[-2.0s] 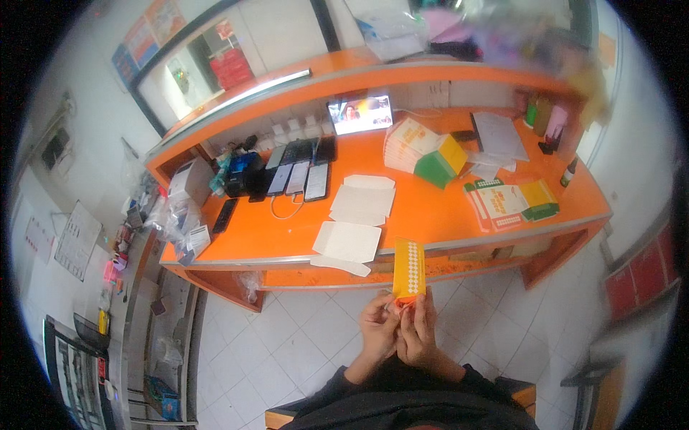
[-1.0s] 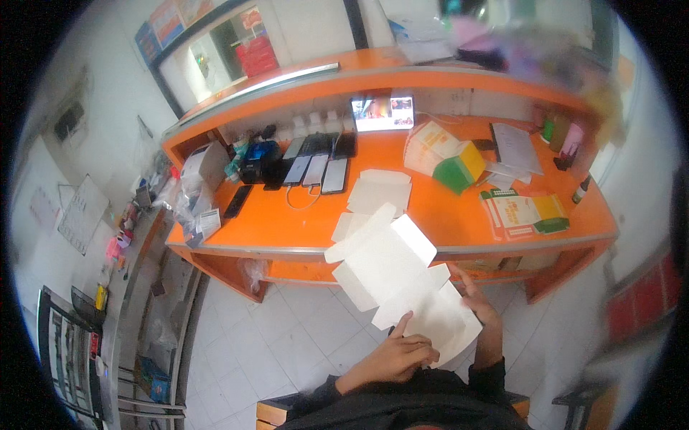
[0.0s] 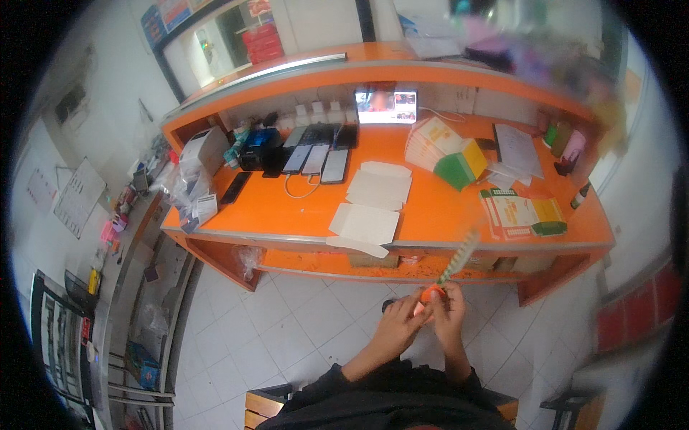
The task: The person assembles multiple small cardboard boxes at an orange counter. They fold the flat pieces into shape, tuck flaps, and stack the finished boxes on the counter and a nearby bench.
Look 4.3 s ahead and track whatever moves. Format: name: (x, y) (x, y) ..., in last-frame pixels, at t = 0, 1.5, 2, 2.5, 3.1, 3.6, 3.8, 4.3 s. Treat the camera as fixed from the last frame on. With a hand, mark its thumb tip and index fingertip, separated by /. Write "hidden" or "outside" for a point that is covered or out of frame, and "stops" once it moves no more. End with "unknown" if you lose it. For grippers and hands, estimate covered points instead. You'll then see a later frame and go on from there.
printed cardboard food box: (444, 282) (448, 291) (442, 293) (453, 311) (394, 311) (387, 309) (366, 307) (359, 318)
left hand: (421, 321)/(425, 302) (410, 321)/(407, 312) (406, 314)/(402, 306) (415, 319)/(413, 300) (383, 302)/(384, 295) (387, 296)/(385, 292) (394, 306)/(391, 300) (400, 316)/(395, 303)
right hand: (430, 298)/(437, 283) (423, 307)/(422, 299) (422, 308)/(421, 302) (421, 313)/(429, 299) (420, 312)/(441, 286) (401, 318)/(399, 303) (407, 313)/(412, 303) (410, 312)/(414, 306)

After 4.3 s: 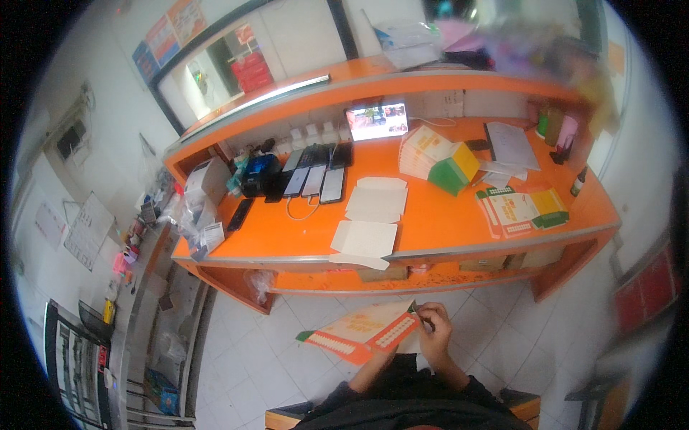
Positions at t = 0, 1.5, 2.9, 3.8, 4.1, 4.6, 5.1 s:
printed cardboard food box: (366, 330) (419, 315) (417, 344) (400, 337) (408, 337) (401, 329) (399, 334)
left hand: (407, 325)/(401, 312) (395, 307)/(383, 285) (411, 315)/(408, 308) (386, 308)/(372, 294) (404, 309)/(381, 286) (417, 321)/(414, 308) (408, 320)/(404, 308)
right hand: (415, 320)/(419, 313) (470, 305)/(446, 290) (422, 314)/(424, 304) (427, 317)/(461, 287) (418, 315)/(412, 299) (424, 316)/(427, 306) (414, 322)/(415, 312)

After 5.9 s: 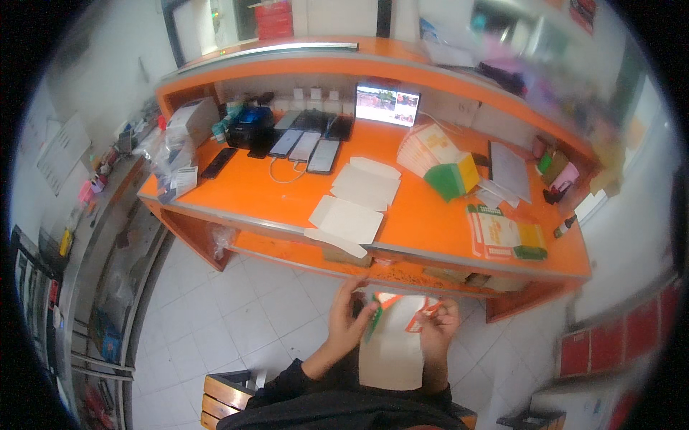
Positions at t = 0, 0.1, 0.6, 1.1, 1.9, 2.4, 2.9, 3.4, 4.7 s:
printed cardboard food box: (395, 336) (389, 332) (366, 267) (407, 199) (440, 150) (434, 159) (432, 168) (429, 153) (443, 153)
left hand: (373, 304)/(368, 282) (378, 296)/(376, 283) (331, 225)/(339, 225) (392, 168)/(401, 167) (433, 146)/(425, 134) (424, 153)/(418, 141) (427, 168)/(415, 154) (397, 232)/(390, 199) (366, 239)/(363, 230)
right hand: (420, 311)/(437, 299) (415, 313)/(430, 305) (384, 307)/(389, 270) (425, 239)/(418, 214) (452, 181)/(455, 163) (443, 184)/(451, 163) (438, 178)/(446, 166) (443, 168)/(450, 155) (358, 253)/(372, 228)

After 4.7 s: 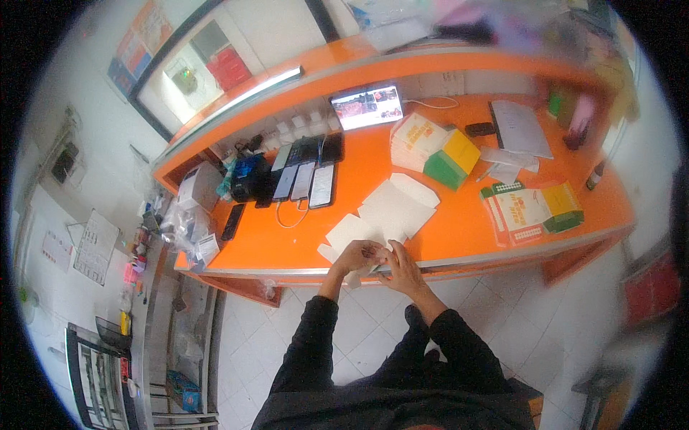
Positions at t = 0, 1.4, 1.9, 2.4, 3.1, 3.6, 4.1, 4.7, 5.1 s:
printed cardboard food box: (382, 226) (419, 276) (402, 281) (428, 289) (433, 258) (436, 267) (426, 282) (391, 308) (405, 308)
left hand: (383, 259)/(380, 249) (402, 299)/(361, 246) (377, 317)/(373, 284) (404, 305)/(407, 287) (390, 310)/(382, 298) (379, 307)/(376, 299) (390, 326)/(373, 296) (345, 308)/(338, 285) (370, 309)/(354, 280)
right hand: (380, 274)/(385, 248) (399, 326)/(397, 316) (389, 336)/(371, 326) (399, 305)/(408, 276) (411, 296)/(415, 274) (404, 300)/(402, 284) (391, 335)/(394, 302) (376, 340)/(382, 302) (390, 318)/(420, 281)

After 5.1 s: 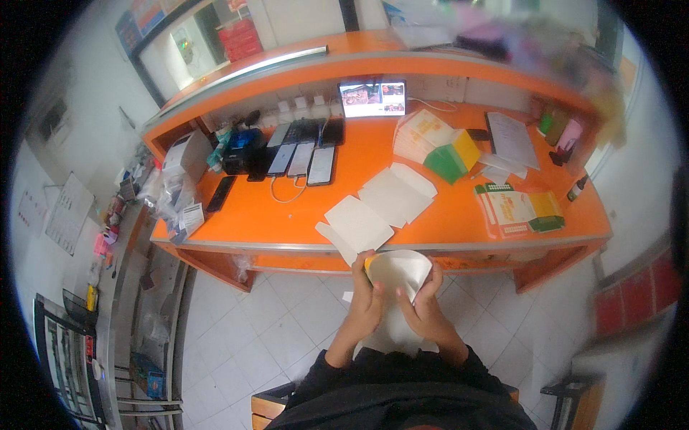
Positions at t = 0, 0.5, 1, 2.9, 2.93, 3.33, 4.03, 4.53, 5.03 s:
printed cardboard food box: (396, 292) (379, 272) (377, 258) (390, 257) (391, 261) (429, 233) (422, 221) (447, 244) (461, 297)
left hand: (383, 280)/(365, 252) (371, 268)/(360, 252) (392, 282)/(379, 270) (440, 353)/(442, 346) (442, 351)/(442, 345) (343, 293)/(356, 265) (406, 288)/(405, 252) (422, 308)/(430, 276) (415, 289)/(409, 275)
right hand: (400, 291)/(431, 255) (393, 287)/(395, 263) (406, 277)/(408, 264) (476, 263)/(445, 254) (475, 270)/(444, 258) (453, 295)/(458, 250) (428, 291)/(450, 251) (441, 265)/(441, 261) (425, 296)/(427, 294)

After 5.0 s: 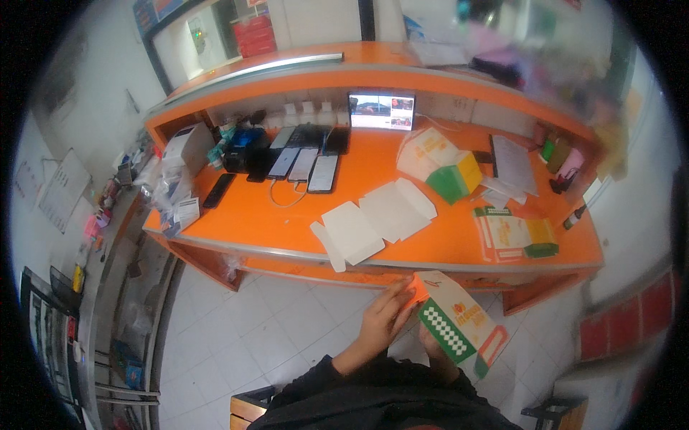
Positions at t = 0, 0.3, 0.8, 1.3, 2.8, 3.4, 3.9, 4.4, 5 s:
printed cardboard food box: (454, 317) (452, 305) (466, 322) (477, 315) (386, 320) (337, 334) (277, 356) (291, 366) (302, 378)
left hand: (410, 307)/(406, 293) (411, 296)/(409, 284) (426, 306)/(424, 296) (432, 313)/(428, 304) (356, 358)/(332, 328) (323, 345)/(322, 345) (295, 348)/(294, 347) (330, 361)/(324, 351) (332, 388)/(335, 378)
right hand: (417, 313)/(420, 312) (423, 299)/(426, 297) (431, 308)/(436, 304) (440, 310)/(445, 305) (368, 329)/(368, 319) (362, 349)/(374, 322) (314, 370)/(306, 355) (335, 366)/(336, 361) (343, 363)/(347, 359)

